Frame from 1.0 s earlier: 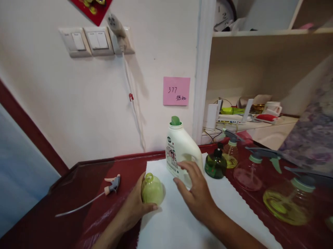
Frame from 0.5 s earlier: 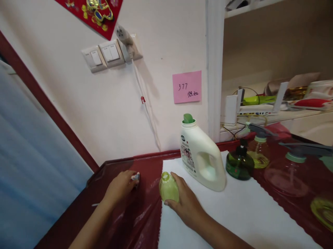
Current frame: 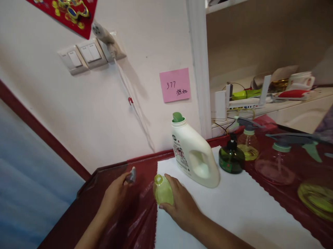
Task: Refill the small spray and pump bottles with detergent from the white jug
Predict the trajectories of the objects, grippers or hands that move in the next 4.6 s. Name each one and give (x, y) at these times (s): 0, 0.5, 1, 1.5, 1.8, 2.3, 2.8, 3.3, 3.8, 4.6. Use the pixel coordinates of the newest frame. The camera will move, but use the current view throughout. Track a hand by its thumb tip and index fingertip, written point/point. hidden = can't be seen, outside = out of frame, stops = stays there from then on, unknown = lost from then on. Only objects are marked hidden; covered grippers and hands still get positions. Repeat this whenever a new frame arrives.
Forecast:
small yellow-green spray bottle: (163, 191) (163, 191) (163, 189) (164, 189) (164, 190) (165, 190) (165, 189) (165, 190) (167, 191) (161, 198)
grey and pink trigger spray head with tube: (131, 176) (124, 140) (153, 164) (152, 166) (155, 168) (155, 168) (156, 168) (156, 167) (156, 169) (150, 179)
left hand: (129, 181)/(131, 173) (131, 148)/(121, 138) (157, 171)/(151, 164) (156, 172)/(149, 164) (157, 177)/(153, 168) (158, 177)/(153, 168) (159, 176)/(153, 169) (159, 177)/(154, 168) (160, 178)/(156, 170) (161, 184)/(154, 175)
right hand: (164, 205)/(164, 175) (165, 204)/(164, 175) (165, 204)/(164, 174) (165, 205)/(164, 174) (165, 204)/(165, 174) (166, 204)/(166, 174) (166, 204)/(165, 174) (167, 204)/(166, 175) (167, 199)/(170, 170) (155, 177)/(157, 177)

